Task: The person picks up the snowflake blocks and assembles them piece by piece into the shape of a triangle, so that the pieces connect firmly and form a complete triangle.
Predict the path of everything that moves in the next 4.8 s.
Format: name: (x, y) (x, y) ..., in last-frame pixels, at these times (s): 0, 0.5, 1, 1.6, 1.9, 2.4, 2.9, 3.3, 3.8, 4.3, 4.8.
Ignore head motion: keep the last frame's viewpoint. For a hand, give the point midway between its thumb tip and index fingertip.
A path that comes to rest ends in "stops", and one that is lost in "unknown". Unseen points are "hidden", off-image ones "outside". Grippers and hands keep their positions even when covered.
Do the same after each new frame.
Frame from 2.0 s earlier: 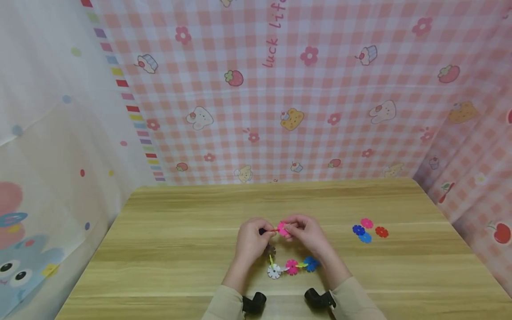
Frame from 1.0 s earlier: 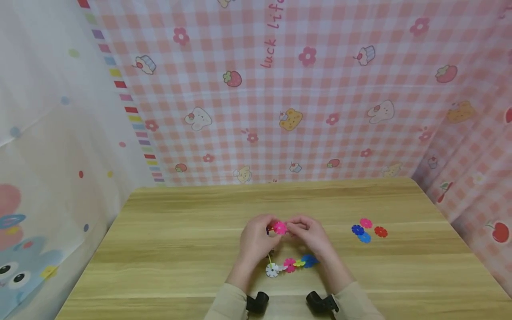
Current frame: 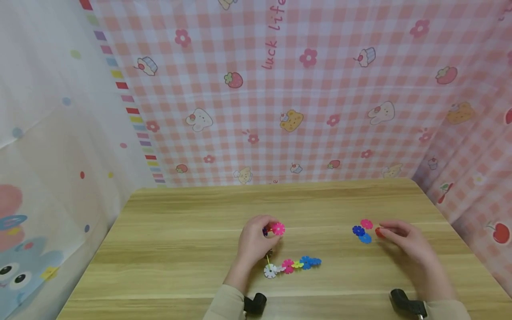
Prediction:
red snowflake block: (380, 232) (381, 232) (382, 234) (372, 232) (334, 233) (295, 232) (289, 231) stops
right hand: (374, 225) (379, 229) (375, 230) (366, 228) (331, 228) (295, 228) (289, 229) stops

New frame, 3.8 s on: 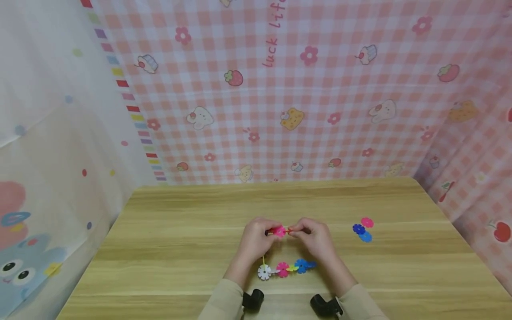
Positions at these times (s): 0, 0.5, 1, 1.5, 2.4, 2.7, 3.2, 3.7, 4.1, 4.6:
dark blue snowflake block: (358, 228) (358, 228) (358, 228) (358, 228) (357, 228) (358, 228) (360, 226) (330, 226) (303, 230) (294, 230)
right hand: (288, 228) (285, 227) (286, 226) (300, 221) (351, 220) (351, 223) (354, 220) (327, 219) (301, 224) (293, 222)

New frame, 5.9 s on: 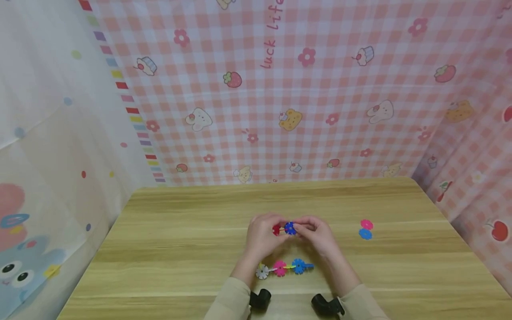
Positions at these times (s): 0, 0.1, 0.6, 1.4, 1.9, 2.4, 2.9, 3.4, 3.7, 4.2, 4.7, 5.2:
light blue snowflake block: (365, 234) (365, 234) (365, 234) (364, 233) (365, 234) (364, 235) (365, 237) (346, 235) (319, 231) (300, 228) stops
right hand: (292, 223) (291, 223) (324, 219) (362, 229) (356, 229) (357, 231) (359, 233) (341, 229) (316, 225) (298, 222) (296, 224) (294, 224)

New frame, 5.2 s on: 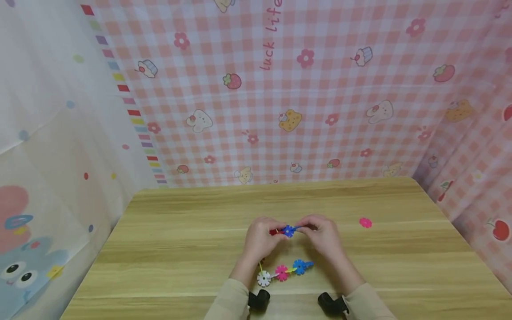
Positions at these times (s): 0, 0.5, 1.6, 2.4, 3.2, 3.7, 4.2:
pink snowflake block: (366, 222) (366, 222) (366, 222) (365, 222) (366, 223) (331, 228) (302, 226)
right hand: (294, 224) (294, 225) (292, 224) (360, 214) (359, 219) (328, 220) (299, 220)

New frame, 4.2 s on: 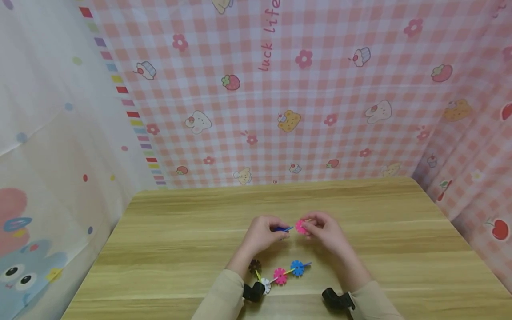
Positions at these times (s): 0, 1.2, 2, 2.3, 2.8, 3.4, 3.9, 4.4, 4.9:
multicolored snowflake block assembly: (272, 266) (275, 267) (276, 268) (276, 267) (274, 266) (272, 263) (270, 259) (271, 255) (274, 254)
dark blue snowflake block: (279, 229) hidden hidden hidden hidden hidden hidden (267, 231) (269, 233)
light blue snowflake block: (287, 228) (289, 231) (288, 230) (288, 231) (280, 227) (274, 227) (270, 225) hidden hidden
pink snowflake block: (302, 227) (299, 229) (296, 230) (295, 228) (287, 223) (280, 221) (276, 219) (274, 215) (276, 215)
left hand: (286, 228) (287, 229) (288, 230) (287, 229) (279, 227) (275, 226) (272, 221) (271, 212) (274, 213)
right hand: (299, 220) (294, 221) (293, 220) (293, 217) (311, 235) (297, 255) (286, 239) (283, 230) (278, 226)

